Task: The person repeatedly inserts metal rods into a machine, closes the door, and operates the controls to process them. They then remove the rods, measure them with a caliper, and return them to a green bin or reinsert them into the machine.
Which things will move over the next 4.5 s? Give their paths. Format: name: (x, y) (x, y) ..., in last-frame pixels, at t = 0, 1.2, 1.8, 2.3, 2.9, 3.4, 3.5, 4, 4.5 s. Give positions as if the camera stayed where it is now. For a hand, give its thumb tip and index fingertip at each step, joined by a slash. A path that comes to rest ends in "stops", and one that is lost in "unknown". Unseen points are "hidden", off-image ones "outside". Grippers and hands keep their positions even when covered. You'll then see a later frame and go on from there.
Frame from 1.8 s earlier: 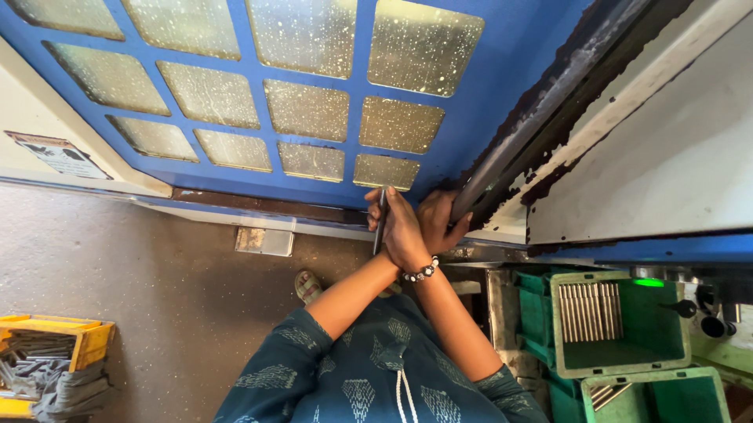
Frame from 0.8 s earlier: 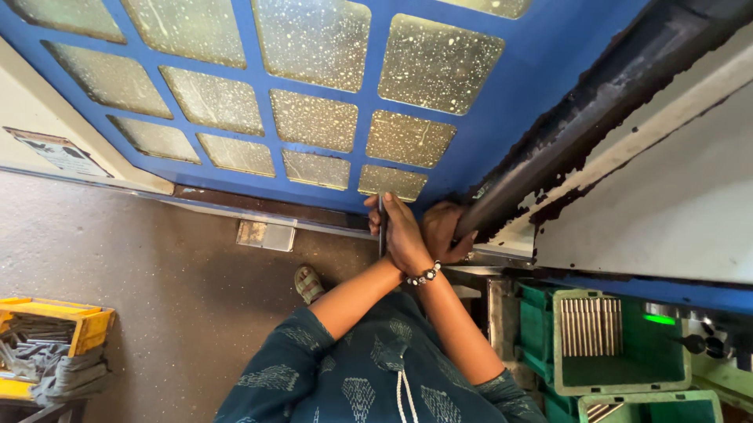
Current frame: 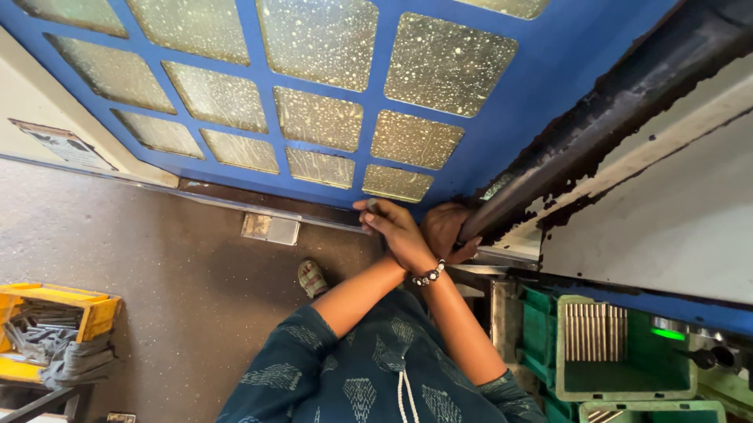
blue sliding machine door with yellowish windows: (351, 94) (351, 94) (351, 94) (356, 87) (288, 73) (216, 33) (184, 35) (140, 47) (140, 55)
steel rod: (375, 219) (370, 246) (350, 227) (356, 207) (259, 210) (288, 200) (318, 167) (288, 103) (308, 106)
machined steel rod: hidden hidden hidden hidden hidden hidden hidden (293, 62) (313, 76)
left hand: (473, 236)/(468, 220) (477, 235)/(470, 216) (483, 246)/(481, 220) (478, 248)/(477, 221) (391, 225)/(389, 197) (280, 196)/(273, 181) (262, 188)/(256, 181) (231, 173)/(228, 172) (230, 174)/(228, 172)
right hand: (368, 217)/(357, 208) (363, 253)/(352, 245) (336, 229)/(331, 232) (347, 198)/(340, 193) (270, 196)/(259, 195) (284, 187)/(273, 211) (315, 144)/(305, 165) (317, 59)/(308, 57) (346, 63)/(327, 73)

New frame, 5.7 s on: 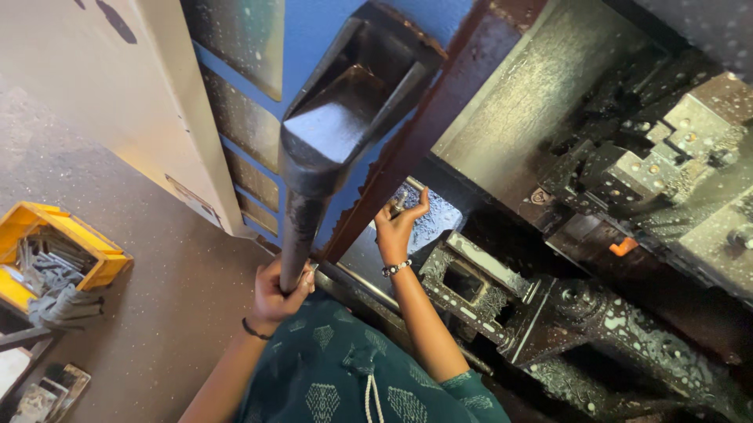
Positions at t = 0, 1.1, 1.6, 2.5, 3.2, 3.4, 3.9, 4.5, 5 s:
blue sliding machine door with yellowish windows: (300, 135) (286, 155) (284, 152) (408, 272) (381, 170) stops
steel rod: (413, 184) (401, 169) (401, 169) hidden hidden hidden hidden hidden hidden
machined steel rod: (394, 209) outside outside outside outside outside outside outside outside
left hand: (309, 272)/(308, 271) (293, 215)/(287, 213) (297, 201)/(284, 202) (488, 395)/(481, 368) outside outside outside outside outside
right hand: (377, 203)/(426, 186) outside outside outside outside outside outside outside outside

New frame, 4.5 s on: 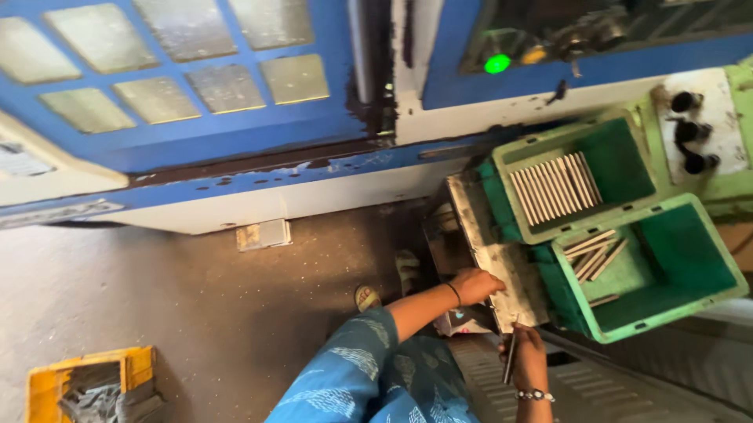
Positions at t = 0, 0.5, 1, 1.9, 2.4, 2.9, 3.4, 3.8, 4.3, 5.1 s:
machined steel rod: (511, 356) (498, 321) (513, 316) (536, 303) (533, 314) (542, 310) (517, 293) (425, 296) (277, 370) outside
small flat metal gauge: (504, 290) (495, 294) (511, 277) (518, 261) (524, 269) (506, 260) (499, 262) hidden hidden hidden
left hand: (492, 290)/(507, 290) (495, 302)/(500, 291) (511, 282)/(522, 274) (521, 267)/(530, 258) (527, 273)/(538, 264) (495, 274)/(508, 264) (492, 259)/(499, 267) (407, 285)/(412, 281) (273, 374)/(283, 365) outside
right hand: (517, 325)/(512, 322) (505, 307)/(497, 299) (519, 294)/(514, 278) (542, 279)/(526, 261) (537, 289)/(523, 274) (549, 288)/(533, 291) (509, 278)/(511, 290) (423, 308)/(420, 289) (250, 400)/(237, 387) outside

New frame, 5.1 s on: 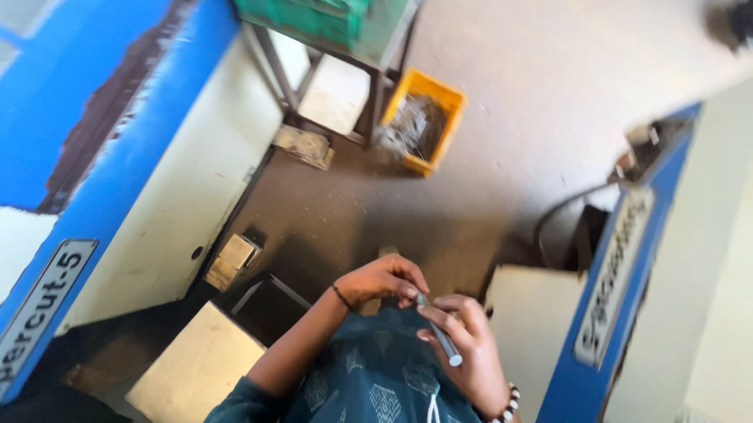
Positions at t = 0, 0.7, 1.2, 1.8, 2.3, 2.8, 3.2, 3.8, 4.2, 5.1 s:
bright blue sliding machine door with grey windows: (53, 76) (53, 76) (53, 76) (53, 76) (53, 76) (53, 76) (53, 76) (53, 76) (53, 76) outside
machined steel rod: (438, 329) (317, 134) outside outside outside outside outside outside outside outside
left hand: (414, 291)/(422, 290) (316, 140)/(329, 135) (233, 60)/(238, 49) outside outside outside outside outside outside (21, 20)/(15, 23)
right hand: (419, 333)/(422, 307) (335, 155)/(325, 141) (190, 37)/(176, 27) outside outside outside outside/(104, 10) outside/(99, 8) outside/(92, 1) outside

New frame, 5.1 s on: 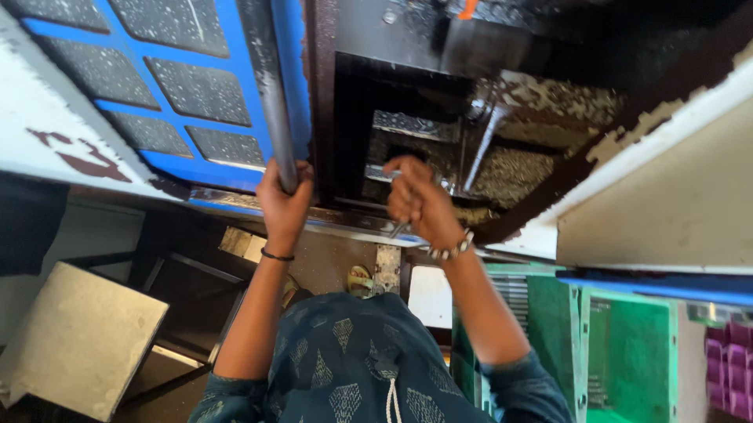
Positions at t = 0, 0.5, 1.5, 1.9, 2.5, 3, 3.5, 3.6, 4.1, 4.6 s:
bright blue sliding machine door with grey windows: (194, 82) (145, 57) (160, 34) (167, 67) (162, 71) (170, 77) (181, 100) (180, 104) (213, 95) (208, 49)
machined steel rod: (402, 221) (310, 116) (310, 98) (308, 104) (290, 62) (297, 64) (295, 65) (295, 65) (295, 65) hidden
shiny finished steel rod: hidden (293, 63) (309, 68) (296, 67) (291, 87) (292, 93) (385, 155) (425, 188) (652, 350) (638, 338)
left hand: (306, 169)/(300, 166) (217, 152)/(207, 150) (216, 157)/(206, 153) (212, 156)/(204, 156) (213, 159)/(205, 161) (212, 158)/(204, 161) (210, 155)/(202, 149) (213, 157)/(205, 149) (217, 148)/(204, 130) (265, 142)/(222, 106)
right hand: (404, 168)/(386, 174) (309, 62)/(299, 71) (324, 51)/(319, 69) (309, 53)/(325, 70) (264, 97)/(319, 61) (267, 97)/(322, 66) (377, 159)/(384, 157) (420, 191)/(422, 189) (639, 344)/(713, 336) (620, 322)/(694, 302)

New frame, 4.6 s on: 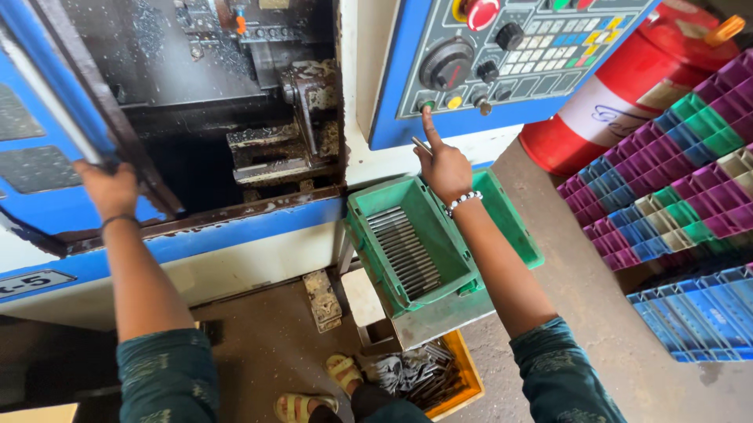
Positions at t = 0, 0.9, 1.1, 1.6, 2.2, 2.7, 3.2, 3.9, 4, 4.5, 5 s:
bright blue sliding machine door with grey windows: (53, 135) (205, 159) (133, 206) stops
shiny finished steel rod: (422, 147) (366, 307) (356, 292) (342, 322) outside outside outside outside outside outside outside
left hand: (126, 163)/(75, 145) (345, 154)/(318, 128) (333, 189)/(322, 168) outside outside outside outside outside outside outside outside
right hand: (416, 150)/(428, 106) (367, 312)/(375, 307) (366, 297)/(360, 302) (332, 318)/(336, 315) outside outside outside outside outside outside outside

